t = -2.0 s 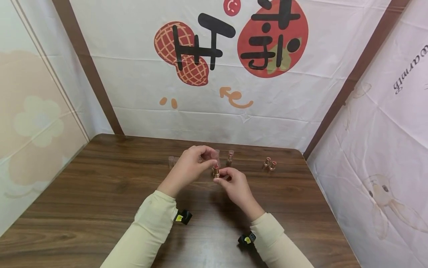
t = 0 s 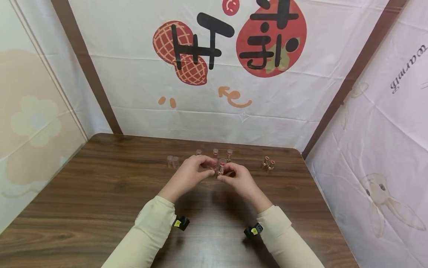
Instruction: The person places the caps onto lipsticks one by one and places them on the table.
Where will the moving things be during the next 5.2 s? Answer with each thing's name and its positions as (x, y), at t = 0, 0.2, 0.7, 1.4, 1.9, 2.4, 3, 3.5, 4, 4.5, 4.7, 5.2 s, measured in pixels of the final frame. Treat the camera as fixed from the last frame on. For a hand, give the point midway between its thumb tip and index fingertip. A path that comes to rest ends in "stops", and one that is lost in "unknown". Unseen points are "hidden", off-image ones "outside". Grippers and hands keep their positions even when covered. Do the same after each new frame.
rose-gold lipstick: (221, 170) (224, 166) (228, 163) stops
clear pink lipstick cap: (222, 165) (226, 162) stops
clear pink lipstick cap: (170, 161) (170, 161) (170, 161) (170, 161) (170, 161) (170, 161) (170, 161) (170, 161) (170, 160) (164, 155) (167, 154) (184, 158)
left hand: (207, 168) (203, 169) (192, 168) (176, 158) (168, 155) (158, 154) (160, 156) (165, 159) (163, 161) (159, 156) (163, 158) (179, 163)
right hand: (210, 175) (214, 170) (218, 167) (218, 169) (217, 170) (226, 166) (235, 168) (239, 170) (242, 170) (258, 163) (262, 161) (264, 164)

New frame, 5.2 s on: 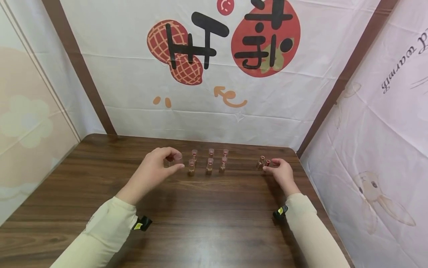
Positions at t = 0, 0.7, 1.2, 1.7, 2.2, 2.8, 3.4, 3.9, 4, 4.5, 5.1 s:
rose-gold lipstick: (267, 163) (268, 164) (274, 154) (256, 153) (234, 162) (217, 171) (209, 173) stops
clear pink lipstick cap: (178, 158) (192, 172) (192, 172) (192, 165) (197, 159) (203, 155) (206, 155) (207, 158) (206, 158) (207, 161) (207, 163)
left hand: (174, 163) (186, 180) (186, 177) (187, 171) (192, 166) (198, 158) (201, 159) (201, 161) stops
right hand: (259, 163) (257, 168) (263, 157) (244, 157) (223, 167) (207, 176) (199, 178) (197, 177) (197, 177) (197, 174) (196, 173)

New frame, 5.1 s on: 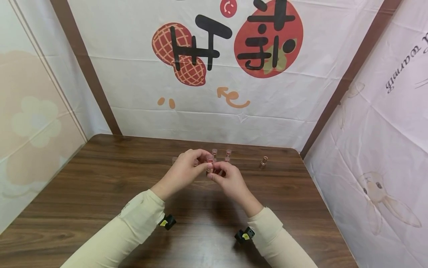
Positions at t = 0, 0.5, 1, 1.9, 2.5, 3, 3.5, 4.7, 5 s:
rose-gold lipstick: (210, 170) (209, 170) (206, 171) (204, 171) (202, 175) stops
clear pink lipstick cap: (210, 162) (209, 163) (206, 163) (205, 165) (202, 169) (201, 170) stops
left hand: (204, 163) (204, 164) (200, 165) (175, 170) (172, 170) (172, 170) (172, 169) (163, 162) (163, 159)
right hand: (199, 172) (199, 172) (195, 173) (194, 176) (193, 178) (193, 179) (194, 182) (236, 172) (246, 167)

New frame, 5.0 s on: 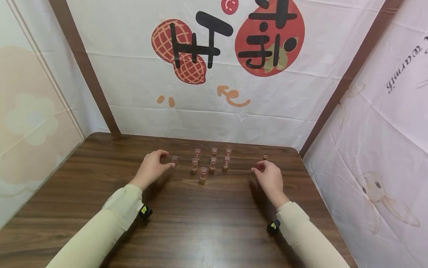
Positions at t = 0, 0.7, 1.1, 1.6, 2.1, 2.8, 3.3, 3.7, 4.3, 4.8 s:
rose-gold lipstick: (265, 158) (263, 160) (264, 161) (264, 160) (264, 160) (258, 155) (245, 154) (235, 156) (217, 163) (210, 165)
clear pink lipstick cap: (175, 160) (175, 159) (174, 159) (172, 156) (176, 152) (184, 151) (187, 149) (190, 144) (201, 142) (208, 145)
left hand: (162, 159) (167, 160) (169, 160) (166, 159) (170, 156) (178, 155) (182, 153) (185, 150) (195, 145) (202, 146)
right hand: (246, 166) (255, 164) (254, 164) (253, 162) (253, 163) (246, 158) (234, 157) (224, 160) (207, 168) (200, 171)

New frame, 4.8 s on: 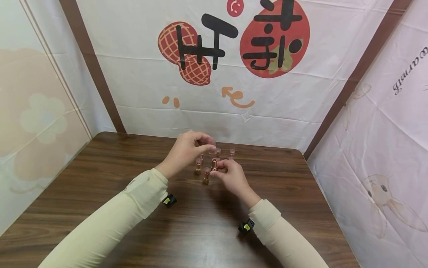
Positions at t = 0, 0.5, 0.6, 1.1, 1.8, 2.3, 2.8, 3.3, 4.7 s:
rose-gold lipstick: (214, 165) (214, 164) (213, 164) (215, 162) (216, 160) (216, 160) (218, 159) (222, 161) (222, 178)
clear pink lipstick cap: (212, 145) (214, 147) (214, 148) (216, 152) (217, 152) (216, 153) (218, 153) (224, 155) (222, 171)
left hand: (206, 146) (208, 152) (208, 153) (209, 156) (211, 154) (210, 156) (211, 158) (206, 160) (191, 167)
right hand: (203, 171) (203, 170) (203, 170) (204, 164) (206, 163) (205, 163) (206, 163) (211, 166) (213, 180)

